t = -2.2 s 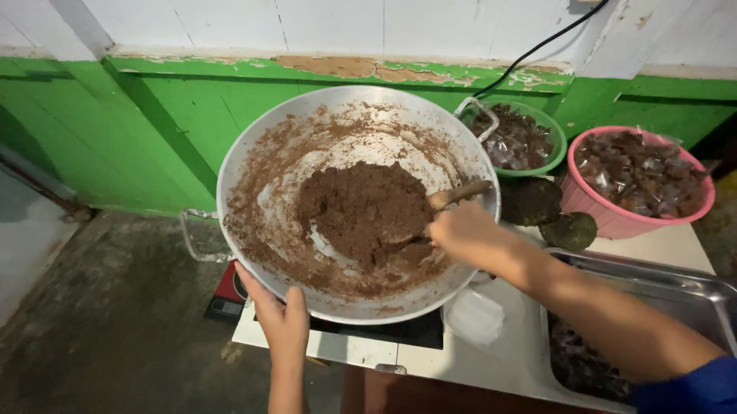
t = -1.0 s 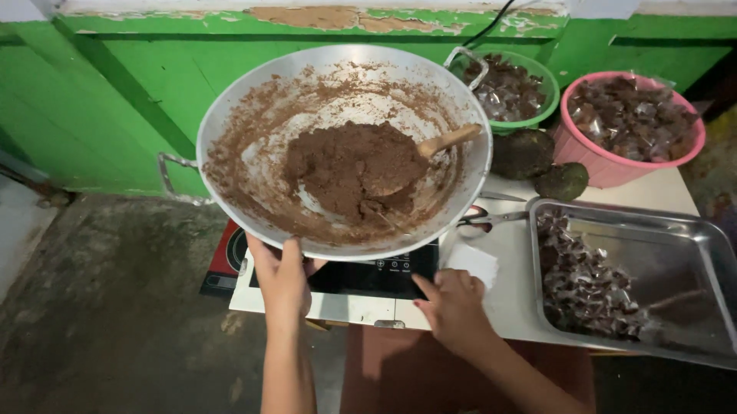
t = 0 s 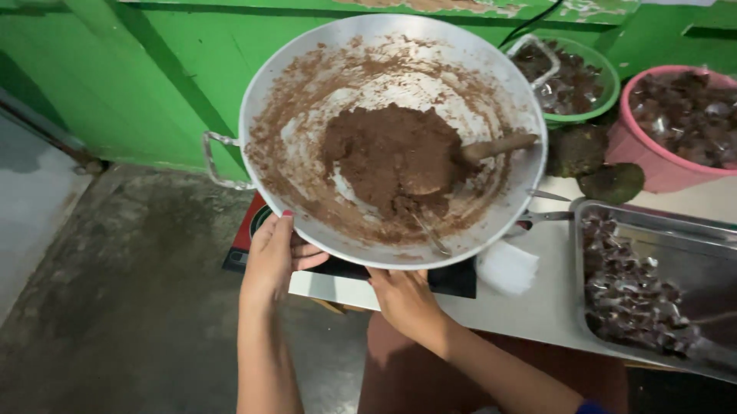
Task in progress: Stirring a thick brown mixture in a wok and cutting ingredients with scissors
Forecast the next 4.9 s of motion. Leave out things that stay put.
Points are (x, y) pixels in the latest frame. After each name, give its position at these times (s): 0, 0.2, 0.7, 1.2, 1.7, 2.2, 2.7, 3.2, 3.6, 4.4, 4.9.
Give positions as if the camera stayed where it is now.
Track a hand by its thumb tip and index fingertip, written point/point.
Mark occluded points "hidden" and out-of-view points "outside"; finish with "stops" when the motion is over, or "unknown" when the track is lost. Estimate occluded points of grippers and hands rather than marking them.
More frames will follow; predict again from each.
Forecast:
left hand: (288, 211)/(306, 211) (282, 206)/(301, 207) (277, 203)/(299, 202) (278, 202)/(300, 200) (276, 204)/(297, 200) (277, 204)/(297, 199) (276, 203)/(297, 200) (276, 204)/(296, 201) (276, 204)/(295, 198) (277, 205)/(294, 196) (275, 205)/(289, 193)
right hand: (376, 281)/(364, 248) (337, 284)/(340, 246) (320, 289)/(333, 241) (364, 303)/(384, 260) (334, 287)/(357, 243) (344, 287)/(369, 249) (358, 292)/(381, 254) (365, 291)/(388, 261) (373, 292)/(395, 262) (377, 290)/(399, 264) (385, 291)/(410, 269)

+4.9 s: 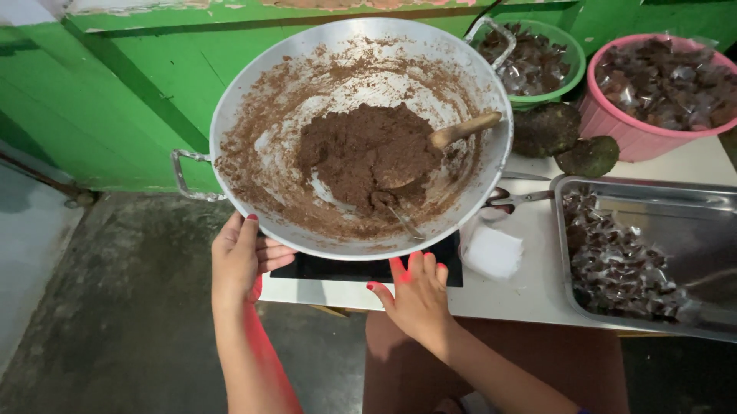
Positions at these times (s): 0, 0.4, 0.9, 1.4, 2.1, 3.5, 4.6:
wooden spatula: (438, 140) (438, 140) (438, 140) (438, 140) (438, 140) (455, 192) (432, 198)
metal spoon: (398, 216) (398, 216) (398, 216) (399, 200) (377, 197) (373, 187) (366, 190)
left hand: (250, 216)/(264, 203) (249, 218)/(257, 201) (305, 252)/(263, 228) (357, 247)/(360, 226) (385, 213)/(388, 207) (376, 203)/(373, 195) (372, 200)/(374, 203)
right hand: (371, 289)/(394, 264) (381, 299)/(400, 259) (443, 204)/(445, 206) (417, 209)/(421, 211) (413, 262)/(398, 221) (463, 212)/(473, 186) (447, 220)/(457, 199)

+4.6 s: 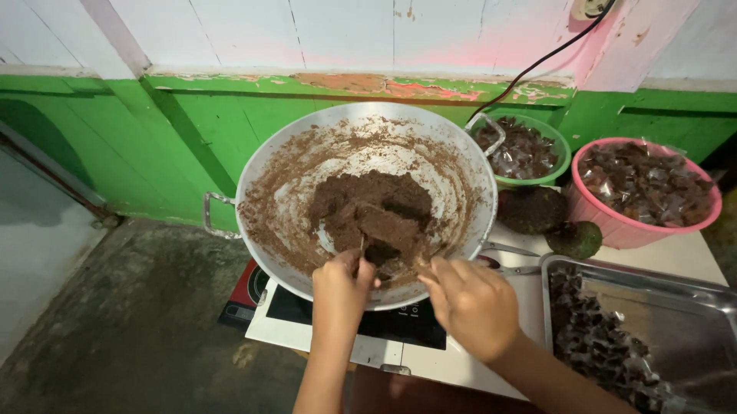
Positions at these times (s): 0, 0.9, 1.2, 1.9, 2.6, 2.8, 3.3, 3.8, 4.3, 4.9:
wooden spatula: (419, 260) (425, 252) (432, 244) (436, 239) (435, 242) (431, 249) (460, 255) (428, 264) (437, 254) (445, 249)
metal spoon: (362, 246) (359, 244) (364, 242) (369, 241) (370, 241) (370, 243) (359, 226) (352, 222) (384, 249) (400, 246)
left hand: (365, 255)/(368, 258) (362, 261)/(364, 260) (365, 263)/(368, 257) (368, 259)/(368, 251) (373, 261)/(372, 250) (373, 259)/(372, 252) (349, 242)/(365, 250) (345, 241)/(358, 255) (378, 268)/(384, 286) (395, 256)/(391, 281)
right hand: (427, 281)/(437, 263) (430, 272)/(440, 253) (434, 260)/(445, 248) (440, 256)/(449, 243) (436, 258)/(450, 244) (436, 262)/(449, 248) (462, 280)/(478, 264) (432, 286)/(445, 267) (437, 274)/(448, 259) (447, 268)/(458, 250)

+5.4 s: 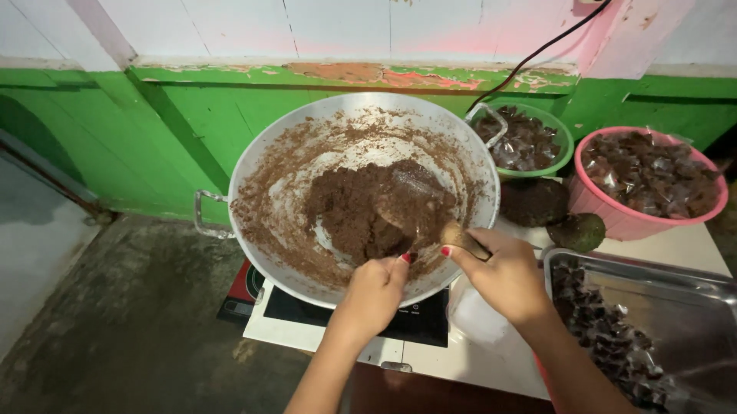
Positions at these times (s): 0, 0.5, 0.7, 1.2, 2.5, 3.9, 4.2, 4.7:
wooden spatula: (449, 232) (448, 245) (447, 250) (455, 248) (424, 279) (460, 248) (453, 255) (457, 246)
metal spoon: (411, 246) (362, 235) (372, 251) (396, 256) (358, 281) (399, 251) (386, 244) (422, 258)
left hand: (403, 258)/(399, 285) (356, 245)/(357, 267) (366, 260)/(364, 289) (391, 262)/(382, 296) (353, 299)/(359, 309) (395, 265)/(396, 280) (378, 259)/(380, 275) (409, 279)/(409, 303)
right hand: (447, 252)/(462, 234) (450, 265)/(457, 257) (447, 269)/(454, 261) (452, 264)/(460, 255) (428, 297)/(437, 294) (466, 275)/(470, 248) (461, 279)/(466, 253) (463, 271)/(472, 250)

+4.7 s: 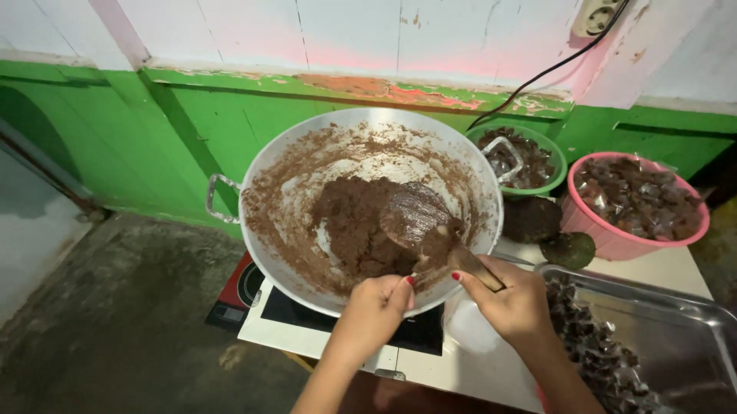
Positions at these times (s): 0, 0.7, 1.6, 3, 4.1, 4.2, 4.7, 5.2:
wooden spatula: (455, 253) (458, 256) (462, 257) (443, 285) (457, 272) (460, 272) (426, 264) (405, 250)
metal spoon: (421, 263) (378, 252) (367, 250) (384, 257) (391, 255) (367, 244) (377, 254) (413, 252)
left hand: (408, 283)/(407, 306) (376, 268)/(375, 283) (361, 265)/(355, 279) (375, 266)/(361, 271) (388, 263)/(381, 277) (360, 254)/(355, 268) (379, 277)/(394, 286) (415, 276)/(421, 290)
right hand: (460, 277)/(468, 258) (462, 275)/(471, 255) (470, 280)/(477, 262) (460, 304)/(460, 278) (474, 294)/(477, 269) (474, 293)/(480, 274) (442, 282)/(442, 253) (419, 266)/(407, 271)

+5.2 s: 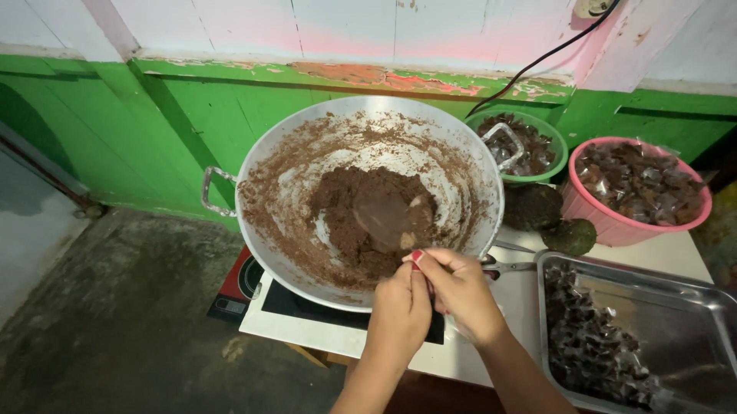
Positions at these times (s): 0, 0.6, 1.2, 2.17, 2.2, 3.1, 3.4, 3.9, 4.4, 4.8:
wooden spatula: (408, 241) (411, 232) (374, 240) (372, 244) (372, 244) (355, 244) (352, 248) stops
metal spoon: (416, 243) (446, 258) (451, 230) (429, 232) (424, 239) (453, 235) (455, 235) (436, 225) (434, 233) (456, 230)
left hand: (418, 267)/(424, 282) (427, 256)/(440, 239) (384, 264)/(375, 269) (340, 275)/(355, 236) (340, 274)/(355, 234) (321, 273)/(340, 234) (317, 278)/(338, 239) (317, 278)/(339, 238) (311, 276)/(330, 240) (317, 276)/(331, 243)
right hand: (422, 257)/(409, 263) (452, 253)/(438, 254) (471, 243)/(461, 235) (464, 258)/(449, 244) (459, 264)/(444, 249) (472, 259)/(460, 241) (474, 259)/(462, 239) (466, 257)/(451, 239) (466, 262)/(450, 246) (471, 256)/(463, 236)

